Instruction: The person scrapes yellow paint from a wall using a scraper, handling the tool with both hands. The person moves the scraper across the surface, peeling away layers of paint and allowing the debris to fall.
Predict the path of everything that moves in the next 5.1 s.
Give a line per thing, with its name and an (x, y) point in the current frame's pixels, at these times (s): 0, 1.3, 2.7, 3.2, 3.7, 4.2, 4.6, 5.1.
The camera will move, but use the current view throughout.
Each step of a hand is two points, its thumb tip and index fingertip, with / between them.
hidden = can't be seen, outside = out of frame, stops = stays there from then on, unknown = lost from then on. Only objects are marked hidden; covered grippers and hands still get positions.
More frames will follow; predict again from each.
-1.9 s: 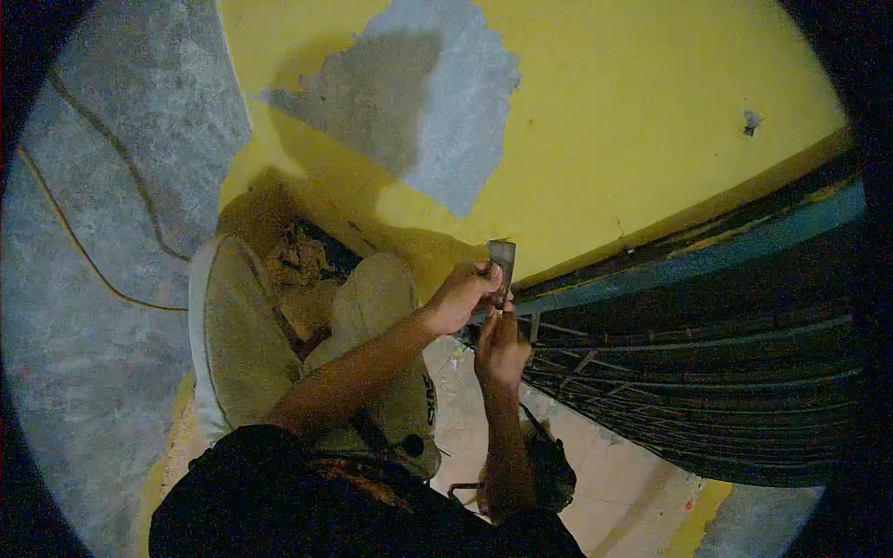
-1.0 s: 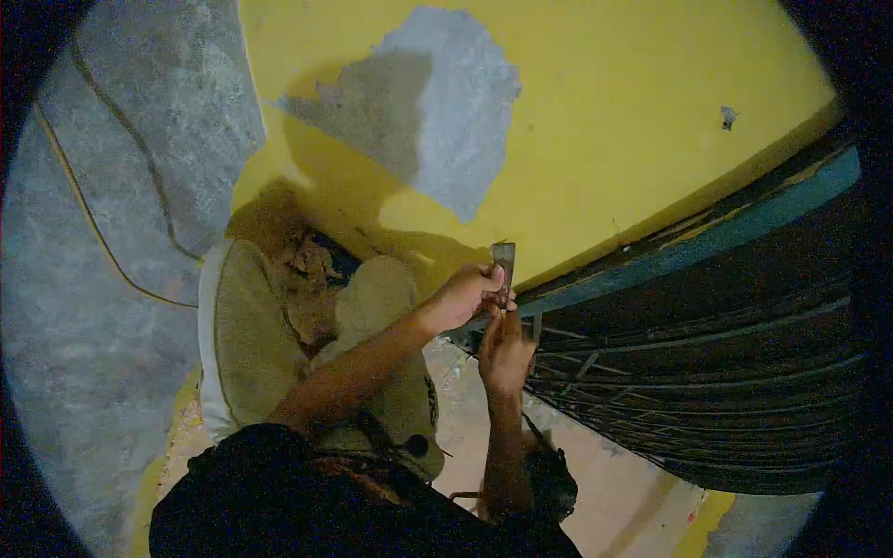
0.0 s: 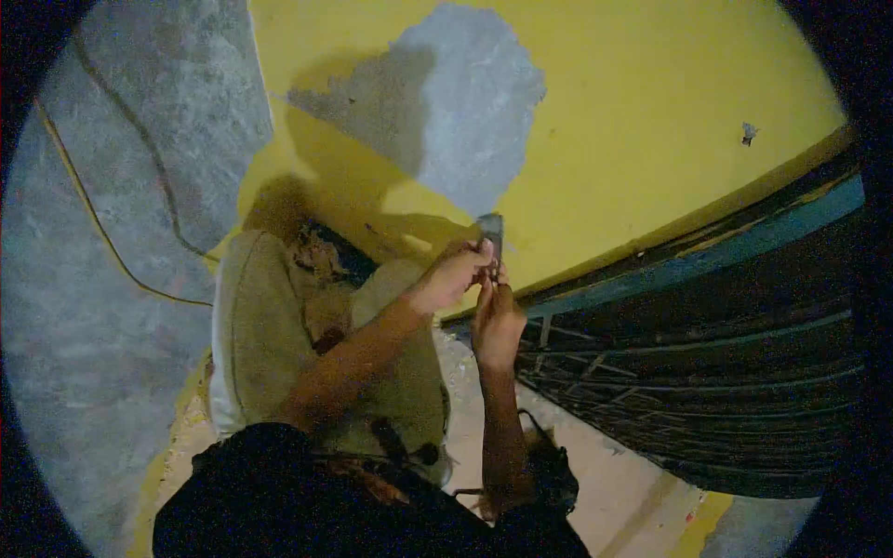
metal paint scraper: (493, 244) (519, 274) (509, 264) (477, 226) (510, 267) (498, 260) (461, 220) (498, 264)
left hand: (489, 242)/(496, 263) (519, 270)/(518, 288) (506, 263)/(507, 278) (475, 225)/(478, 244) (506, 267)/(508, 282) (494, 258)/(494, 273) (460, 225)/(465, 236) (493, 260)/(492, 276)
right hand: (488, 283)/(497, 271) (510, 310)/(514, 310) (497, 305)/(500, 308) (473, 265)/(477, 270) (499, 307)/(501, 313) (483, 298)/(488, 302) (467, 265)/(472, 266) (485, 297)/(482, 306)

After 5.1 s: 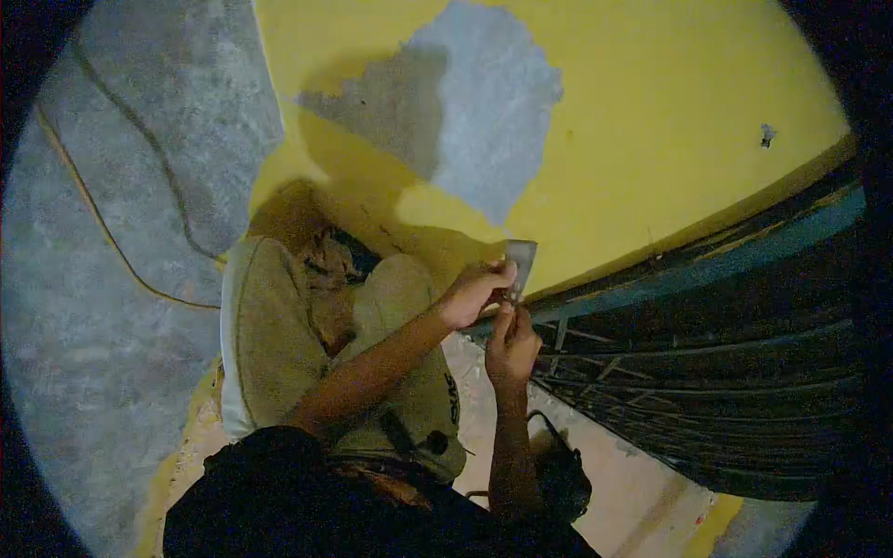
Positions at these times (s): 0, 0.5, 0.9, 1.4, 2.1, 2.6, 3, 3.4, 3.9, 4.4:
metal paint scraper: (518, 271) (494, 262) (498, 261) (468, 192) (490, 260) (491, 260) (497, 239) (415, 187) (501, 259) (505, 253)
left hand: (512, 267)/(511, 283) (492, 256)/(494, 264) (496, 252)/(497, 273) (470, 206)/(478, 240) (486, 251)/(489, 271) (490, 252)/(487, 274) (493, 233)/(494, 260) (406, 187)/(426, 204) (494, 258)/(504, 278) (504, 255)/(509, 271)
right hand: (505, 304)/(502, 313) (468, 288)/(463, 288) (467, 283)/(473, 279) (469, 248)/(484, 236) (473, 287)/(468, 280) (473, 284)/(462, 285) (485, 267)/(483, 267) (421, 224)/(430, 215) (500, 301)/(504, 296) (506, 299)/(508, 295)

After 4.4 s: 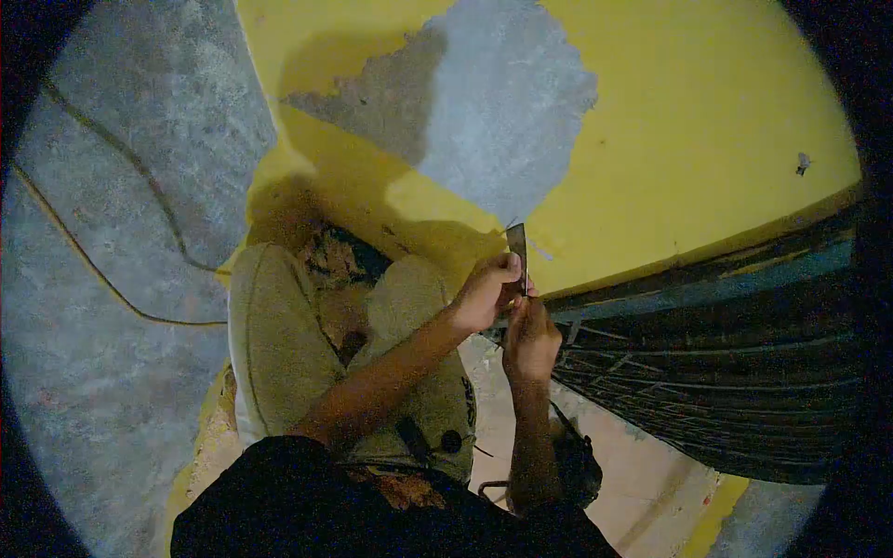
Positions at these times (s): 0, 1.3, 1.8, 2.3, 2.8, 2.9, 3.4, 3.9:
metal paint scraper: (519, 255) (511, 242) (512, 246) (484, 223) (466, 210) (445, 194) (503, 260) (512, 261)
left hand: (517, 257)/(523, 273) (509, 241)/(514, 259) (510, 245)/(512, 263) (491, 231)/(495, 250) (472, 219)/(477, 235) (445, 203)/(451, 218) (494, 258)/(491, 268) (508, 261)/(500, 277)
right hand: (522, 304)/(524, 299) (512, 285)/(517, 288) (510, 292)/(513, 292) (493, 272)/(499, 268) (473, 252)/(479, 253) (449, 241)/(456, 240) (475, 294)/(470, 280) (478, 288)/(477, 278)

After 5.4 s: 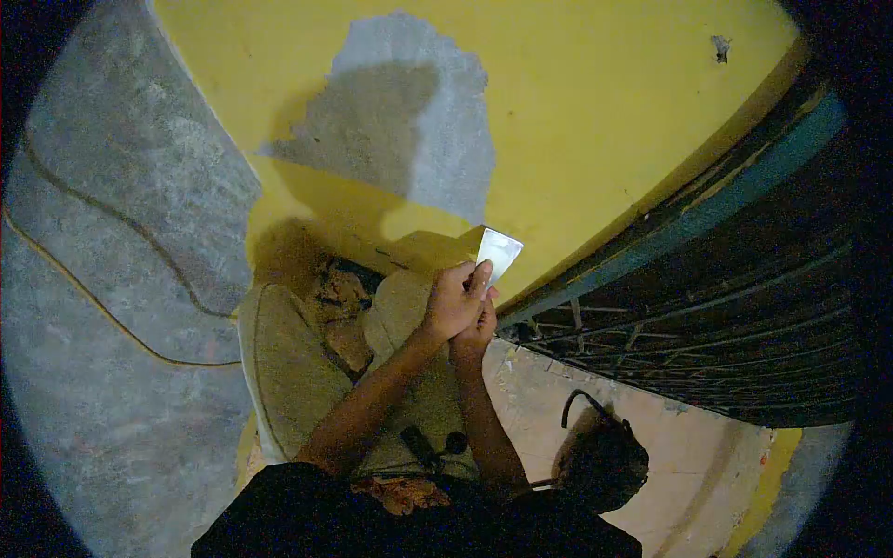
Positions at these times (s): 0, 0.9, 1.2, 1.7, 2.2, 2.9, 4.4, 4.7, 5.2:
metal paint scraper: (493, 261) (565, 298) (570, 298) (571, 289) (534, 277) (493, 247) (485, 246) (493, 247) (521, 262)
left hand: (490, 266)/(486, 284) (563, 307)/(565, 310) (563, 288)/(572, 317) (565, 297)/(585, 314) (528, 281)/(532, 294) (483, 261)/(476, 256) (472, 262)/(465, 242) (478, 266)/(477, 245) (500, 273)/(499, 258)
right hand: (477, 296)/(463, 289) (556, 332)/(567, 321) (562, 334)/(568, 325) (570, 329)/(585, 315) (514, 314)/(522, 302) (456, 289)/(437, 272) (448, 275)/(426, 260) (418, 292)/(418, 275) (458, 282)/(440, 270)

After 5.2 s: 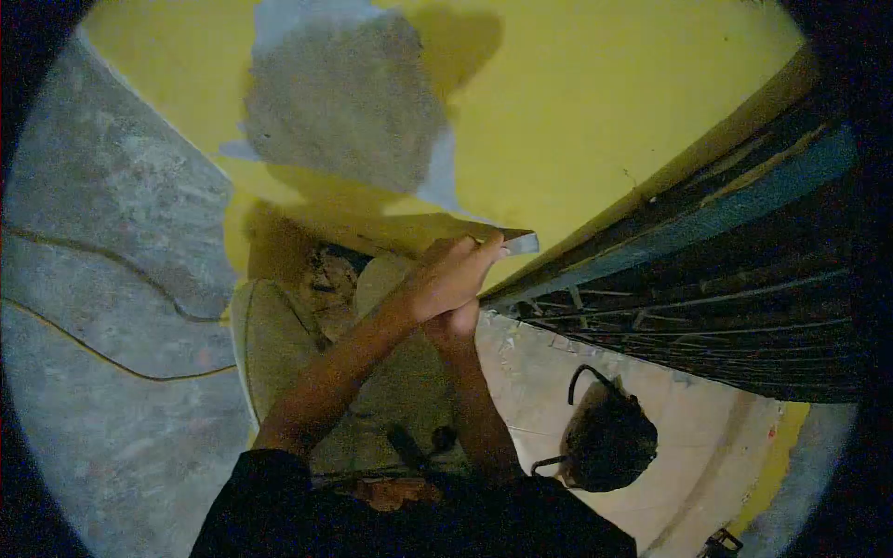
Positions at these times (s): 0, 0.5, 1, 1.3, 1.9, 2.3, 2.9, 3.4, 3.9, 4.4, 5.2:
metal paint scraper: (511, 247) (471, 234) (479, 237) (527, 241) (477, 233) (482, 232) (486, 234) (487, 235) (514, 285) (533, 292) (468, 242)
left hand: (486, 262)/(485, 244) (452, 259)/(451, 232) (465, 258)/(463, 235) (495, 253)/(491, 241) (463, 254)/(453, 237) (473, 255)/(462, 239) (471, 249)/(461, 238) (478, 253)/(466, 237) (514, 304)/(496, 298) (541, 309)/(524, 314) (450, 269)/(447, 253)
right hand: (441, 273)/(421, 260) (433, 275)/(410, 261) (445, 267)/(420, 253) (471, 269)/(451, 258) (420, 286)/(412, 264) (430, 273)/(420, 263) (449, 264)/(431, 247) (442, 270)/(427, 257) (486, 315)/(463, 293) (497, 329)/(486, 306) (438, 301)/(416, 268)

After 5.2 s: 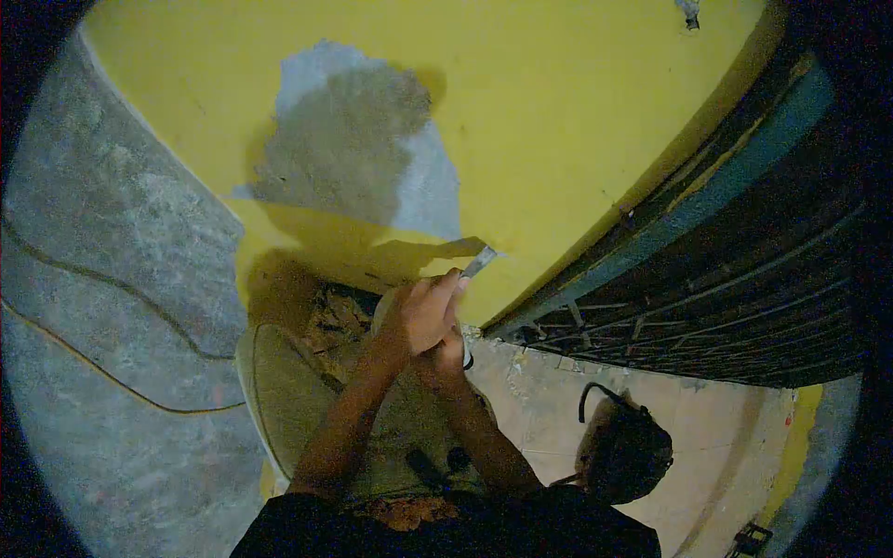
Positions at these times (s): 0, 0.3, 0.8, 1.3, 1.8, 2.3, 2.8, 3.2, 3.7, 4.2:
metal paint scraper: (472, 268) (493, 275) (490, 273) (480, 269) (481, 268) (487, 261) (491, 260) (492, 262) (488, 262) (495, 260)
left hand: (457, 293)/(453, 280) (481, 291)/(473, 288) (484, 294)/(474, 294) (472, 297)/(463, 284) (480, 287)/(469, 284) (482, 273)/(466, 276) (484, 272)/(470, 276) (488, 274)/(477, 275) (481, 279)/(472, 279) (493, 272)/(478, 274)
right hand: (448, 322)/(426, 295) (461, 318)/(444, 299) (460, 313)/(445, 297) (431, 326)/(424, 307) (450, 311)/(434, 300) (453, 298)/(434, 288) (458, 290)/(437, 279) (463, 296)/(444, 275) (452, 305)/(435, 288) (459, 295)/(441, 285)

